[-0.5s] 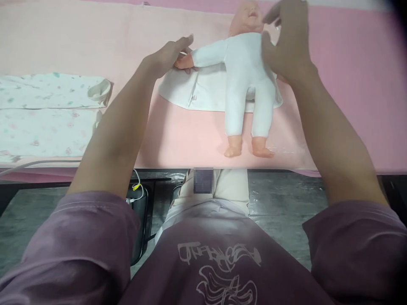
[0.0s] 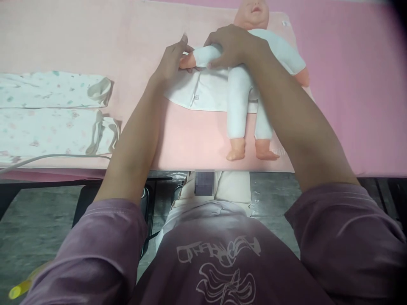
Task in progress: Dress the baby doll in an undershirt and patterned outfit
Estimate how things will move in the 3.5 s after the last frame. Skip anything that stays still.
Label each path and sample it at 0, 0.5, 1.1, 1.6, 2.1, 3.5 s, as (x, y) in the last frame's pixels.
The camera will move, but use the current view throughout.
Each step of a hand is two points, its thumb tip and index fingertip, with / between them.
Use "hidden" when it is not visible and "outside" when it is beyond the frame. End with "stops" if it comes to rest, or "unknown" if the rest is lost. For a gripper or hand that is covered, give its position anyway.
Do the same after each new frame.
left hand: (186, 28)/(196, 58) (192, 43)/(193, 54) (193, 184)/(195, 177) unknown
right hand: (210, 70)/(206, 50) (220, 41)/(222, 31) (217, 48)/(216, 31) (218, 53)/(214, 33) (217, 53)/(213, 33) (214, 53)/(213, 46)

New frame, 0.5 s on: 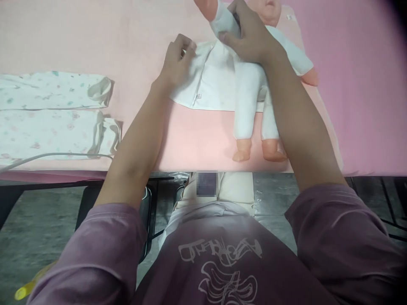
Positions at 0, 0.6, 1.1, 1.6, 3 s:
baby doll with white body: (256, 66) (256, 64) (256, 63) (256, 64) (261, 60)
left hand: (195, 39)/(195, 51) (196, 185)/(198, 178) unknown
right hand: (224, 36)/(226, 25) (221, 44)/(220, 26) (221, 49)/(217, 28) (221, 49)/(217, 28) (217, 49)/(216, 42)

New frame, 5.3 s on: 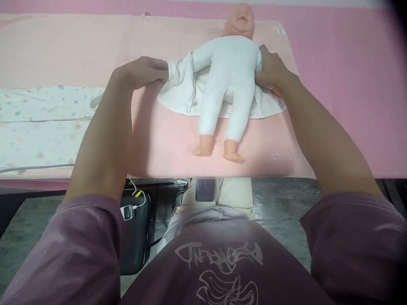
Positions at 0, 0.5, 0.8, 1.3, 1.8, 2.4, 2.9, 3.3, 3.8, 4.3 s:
baby doll with white body: (231, 72) (229, 73) (228, 71) (225, 74) (224, 73) (221, 76) (221, 72) (223, 72) stops
white patterned baby shirt: hidden (196, 87) (194, 85) (191, 87) (191, 87) (219, 92) (218, 94) (224, 92) (255, 84) (255, 77)
right hand: (249, 78)/(255, 60) (248, 82)/(255, 60) (258, 82)/(267, 70) (259, 80)/(264, 69) (255, 78)/(261, 66) (255, 78)/(265, 68) (251, 66)/(259, 69) (266, 45)/(262, 50) (268, 58)/(275, 63) (259, 51)/(267, 57)

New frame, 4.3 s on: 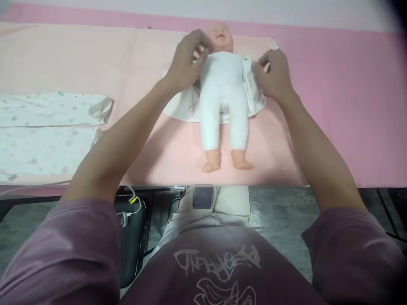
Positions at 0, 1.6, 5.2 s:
white patterned baby shirt: (251, 89) (251, 79) (240, 82)
left hand: (205, 54)/(212, 52) (193, 64)/(181, 68) (170, 77)/(163, 84)
right hand: (254, 65)/(262, 71) (260, 64)/(265, 69) (272, 87)/(276, 87)

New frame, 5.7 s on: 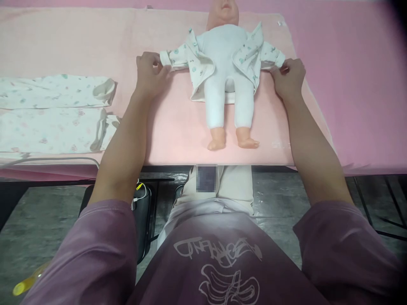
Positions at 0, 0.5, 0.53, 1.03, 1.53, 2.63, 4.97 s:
white patterned baby shirt: (244, 60) (243, 61) (243, 60) (240, 60) (240, 59) (248, 39) (236, 61)

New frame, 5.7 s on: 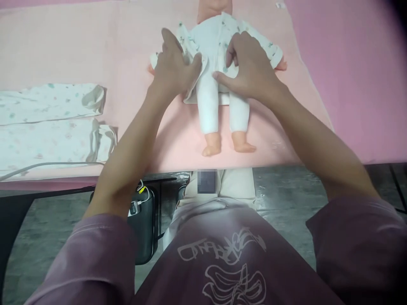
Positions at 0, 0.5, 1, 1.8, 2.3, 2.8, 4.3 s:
white patterned baby shirt: (225, 49) (225, 48) (220, 47) (220, 48) (215, 49) (215, 52) (226, 53)
right hand: (220, 78)/(233, 65) (222, 87)/(229, 73) (224, 79)/(227, 70) (218, 89)/(223, 70) (204, 69)/(222, 68) (206, 72)/(219, 59) (220, 84)/(222, 77)

